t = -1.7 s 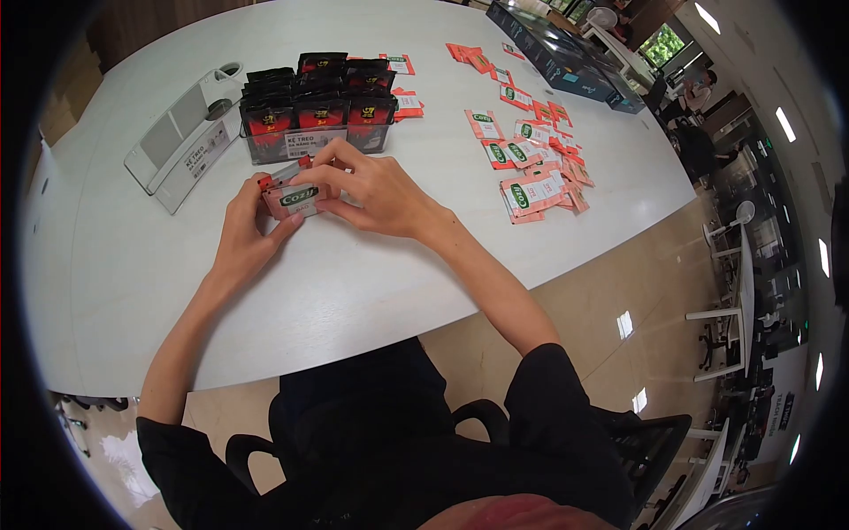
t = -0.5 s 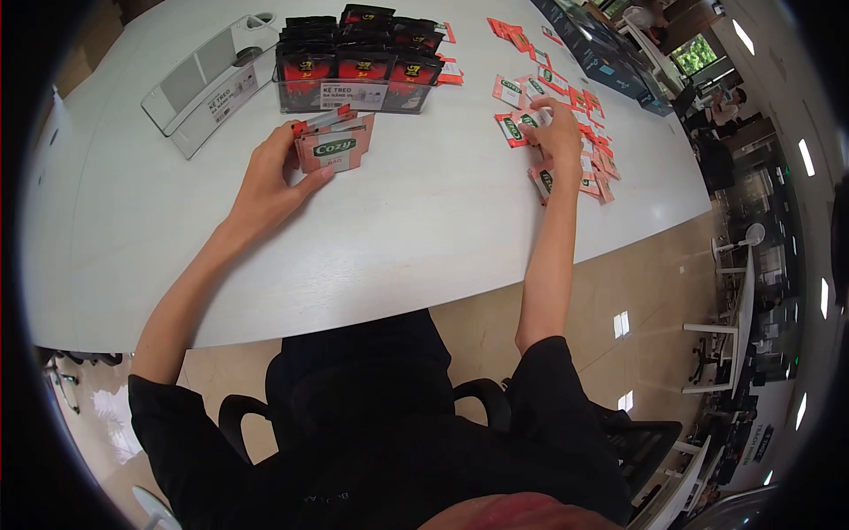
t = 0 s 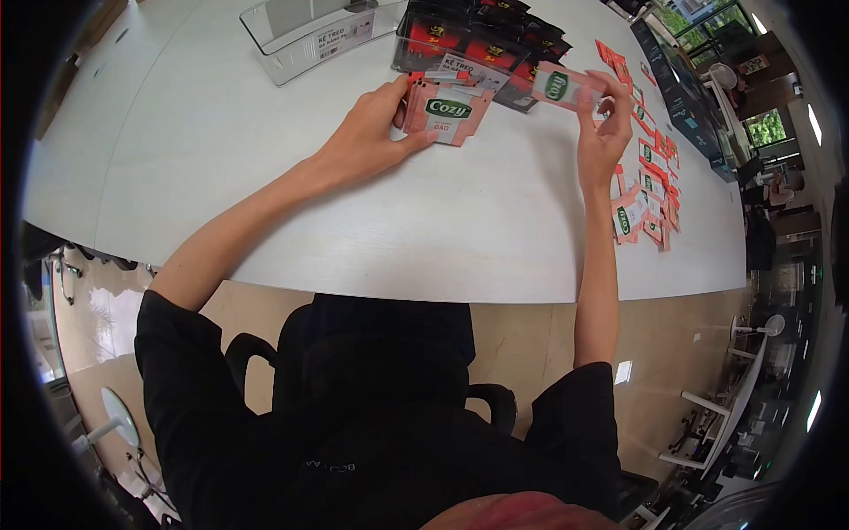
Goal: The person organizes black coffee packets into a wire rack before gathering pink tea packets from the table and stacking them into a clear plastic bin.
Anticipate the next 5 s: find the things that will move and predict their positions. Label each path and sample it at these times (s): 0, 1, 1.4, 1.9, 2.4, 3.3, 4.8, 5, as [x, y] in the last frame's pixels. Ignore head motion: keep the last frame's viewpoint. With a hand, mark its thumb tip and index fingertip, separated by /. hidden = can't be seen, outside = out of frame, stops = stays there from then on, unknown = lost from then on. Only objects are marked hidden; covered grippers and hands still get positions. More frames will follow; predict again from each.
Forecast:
stack of pink tea packets: [446, 111] [465, 117] [457, 124] [452, 117] [454, 114] [446, 115] [432, 101] [440, 112]
pink Cozy tea packet: [566, 87] [432, 152] [412, 165] [407, 166] [417, 177] [417, 177] [460, 120] [444, 132]
left hand: [430, 136]/[422, 98] [434, 154]/[436, 105] [426, 151]/[427, 107] [430, 144]/[423, 112] [435, 144]/[442, 92] [434, 149]/[437, 96] [441, 158]/[430, 91] [443, 167]/[432, 98]
right hand: [580, 87]/[589, 74] [453, 162]/[493, 88] [432, 180]/[479, 90] [428, 171]/[486, 84] [458, 134]/[505, 76] [472, 136]/[488, 87] [478, 130]/[492, 124] [459, 148]/[476, 108]

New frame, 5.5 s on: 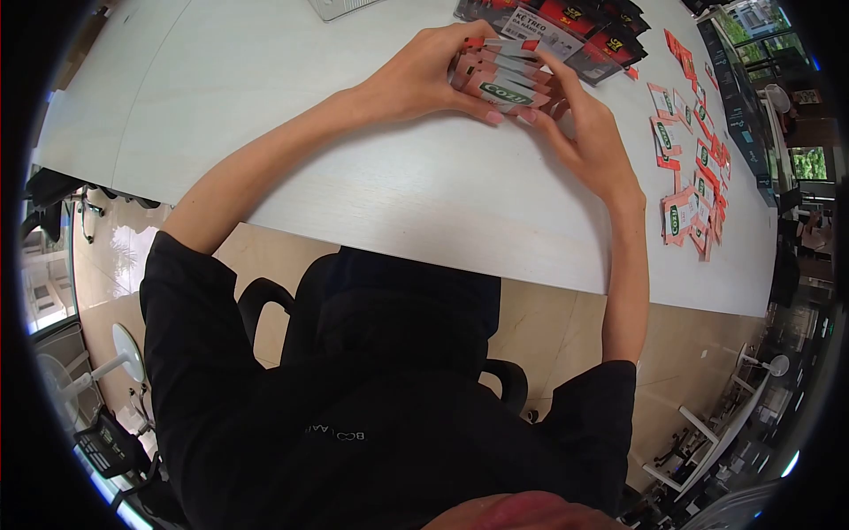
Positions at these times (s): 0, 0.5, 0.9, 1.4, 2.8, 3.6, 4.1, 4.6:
stack of pink tea packets: [503, 79] [501, 92] [504, 104] [526, 93] [586, 58] [583, 88] [532, 122] [493, 102]
clear plastic bin: [345, 7] [345, 7] [345, 7] [345, 7] [328, 5] [491, 128] [535, 139] [547, 133]
left hand: [496, 120]/[504, 55] [489, 122]/[500, 67] [490, 133]/[496, 74] [487, 58]/[482, 17] outside [483, 36]/[464, 45] [484, 46]/[491, 37] [498, 45]/[491, 48]
right hand: [526, 114]/[537, 52] [527, 124]/[539, 81] [511, 126]/[514, 90] [546, 109]/[547, 97] [594, 83]/[605, 75] [589, 114]/[601, 115] [553, 138]/[568, 121] [496, 113]/[515, 62]

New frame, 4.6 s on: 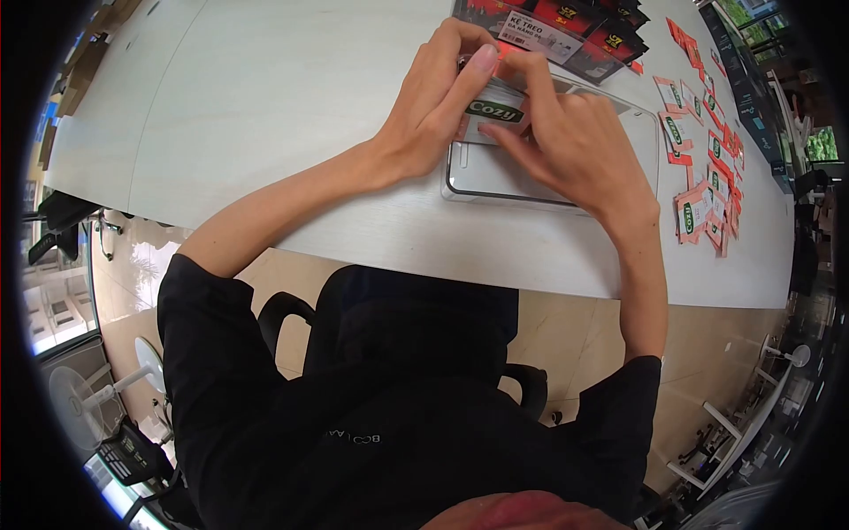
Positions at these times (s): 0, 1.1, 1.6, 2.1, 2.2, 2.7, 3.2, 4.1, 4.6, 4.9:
stack of pink tea packets: [492, 113] [454, 109] [436, 116] stops
clear plastic bin: [547, 142] [517, 139] [502, 149] [497, 161] stops
pink Cozy tea packet: [675, 132] [675, 132] [675, 132] [672, 131] [667, 128] [672, 69] [663, 83] [572, 95] [539, 86] [539, 78]
left hand: [489, 55]/[486, 57] [466, 86]/[477, 62] [440, 4]/[451, 39] [442, 8]/[447, 40] [441, 6]/[446, 38] [444, 6]/[448, 41] [446, 2]/[452, 34] [456, 7]/[478, 59] [445, 1]/[489, 71] [451, 6]/[499, 69]
right hand: [496, 123]/[510, 70] [590, 110]/[580, 83] [585, 128]/[556, 81] [670, 132]/[697, 115] [668, 131]/[692, 110] [666, 76]/[679, 67] [666, 82]/[675, 79] [592, 94]/[593, 86] [568, 96]/[573, 92] [568, 90]/[573, 92]

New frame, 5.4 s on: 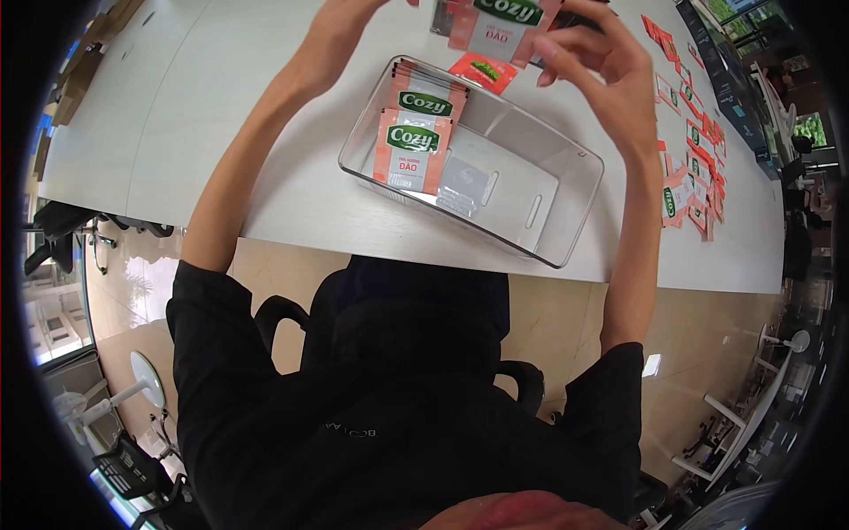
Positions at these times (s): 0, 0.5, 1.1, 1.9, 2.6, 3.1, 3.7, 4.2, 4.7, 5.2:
pink Cozy tea packet: [504, 23] [427, 156] [458, 172] stops
bunch of pink tea packets: [675, 197] [675, 197] [675, 197] [685, 214] [687, 205] [691, 227] [691, 260] [638, 245] [637, 239] [631, 236]
pink Cozy tea packet: hidden hidden hidden hidden hidden [705, 218] [705, 218] [705, 218] [672, 193] [659, 241]
left hand: outside [391, 96]/[374, 98] [434, 24]/[411, 52] [308, 77]/[302, 124] [661, 192]/[659, 157] [660, 199]/[665, 160] [632, 235]/[665, 220] [613, 243]/[631, 199] [609, 238]/[624, 210] [605, 234]/[620, 197]
right hand: [539, 55]/[543, 11] [457, 126]/[456, 95] [680, 153]/[696, 150] [659, 208]/[682, 197] [656, 197]/[694, 193] [663, 223]/[706, 199] [644, 234]/[728, 228] [621, 234]/[640, 215] [661, 204]/[671, 185] [651, 230]/[667, 202]

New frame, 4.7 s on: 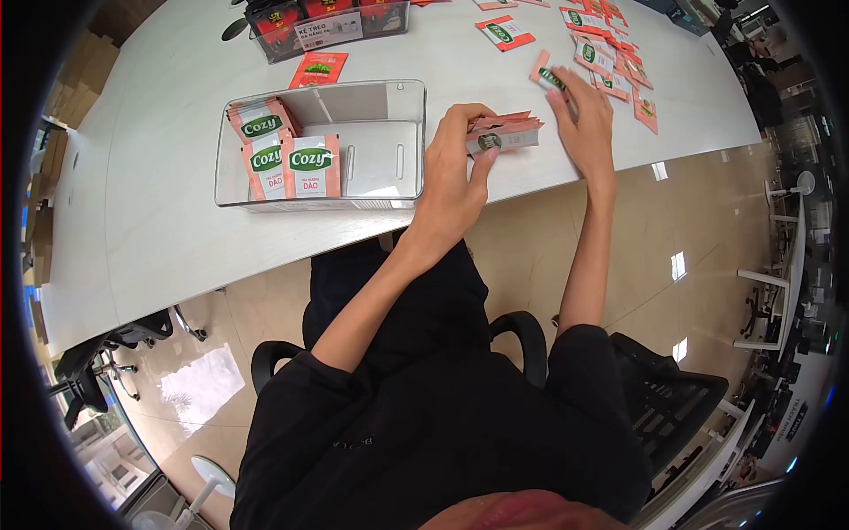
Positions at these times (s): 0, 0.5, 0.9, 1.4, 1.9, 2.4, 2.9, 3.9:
bunch of pink tea packets: [504, 134] [503, 135] [497, 127] [522, 130] [414, 135] [241, 101] [278, 148] [262, 148]
pink Cozy tea packet: [550, 76] [559, 129] [542, 153] [516, 142] hidden hidden hidden hidden
left hand: [495, 151]/[490, 116] [491, 149]/[480, 107] [482, 143]/[471, 110] [495, 162]/[506, 126] [387, 181]/[330, 125] [170, 104]/[167, 93] [253, 163]/[236, 150] [308, 197]/[224, 155]
right hand: [555, 95]/[558, 72] [558, 125]/[558, 89] [567, 145]/[576, 137] [513, 146]/[534, 107] [437, 151]/[463, 126] [196, 115]/[209, 69] [290, 155]/[297, 135] [314, 141]/[302, 120]

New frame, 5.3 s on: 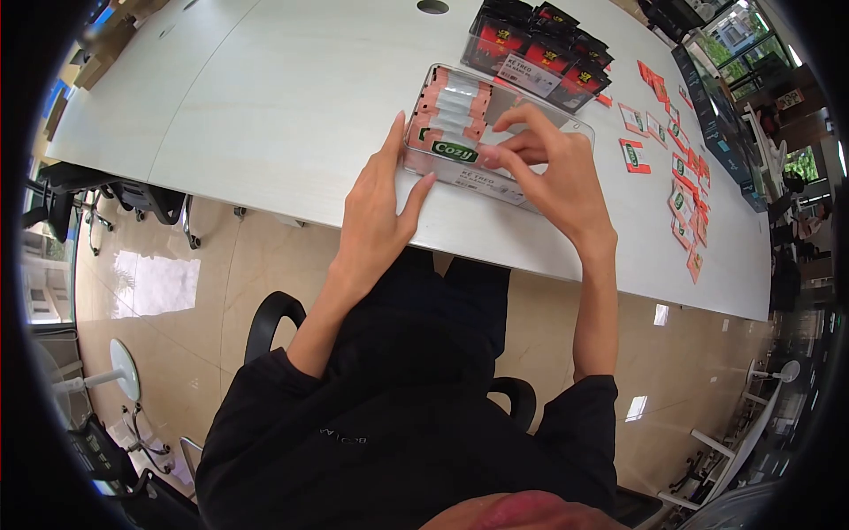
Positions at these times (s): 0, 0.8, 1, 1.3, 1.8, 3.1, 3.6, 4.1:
pink Cozy tea packet: [634, 121] [634, 121] [630, 118] [617, 119] [612, 119] [439, 190] [432, 194] [362, 186]
left hand: [432, 177]/[398, 114] [404, 277]/[381, 247] unknown
right hand: [492, 150]/[507, 141] [637, 107]/[642, 101] [621, 125]/[633, 110] [610, 128]/[616, 121] [612, 127]/[630, 110] [483, 164]/[485, 142] [462, 153]/[469, 149] [671, 227]/[696, 220]

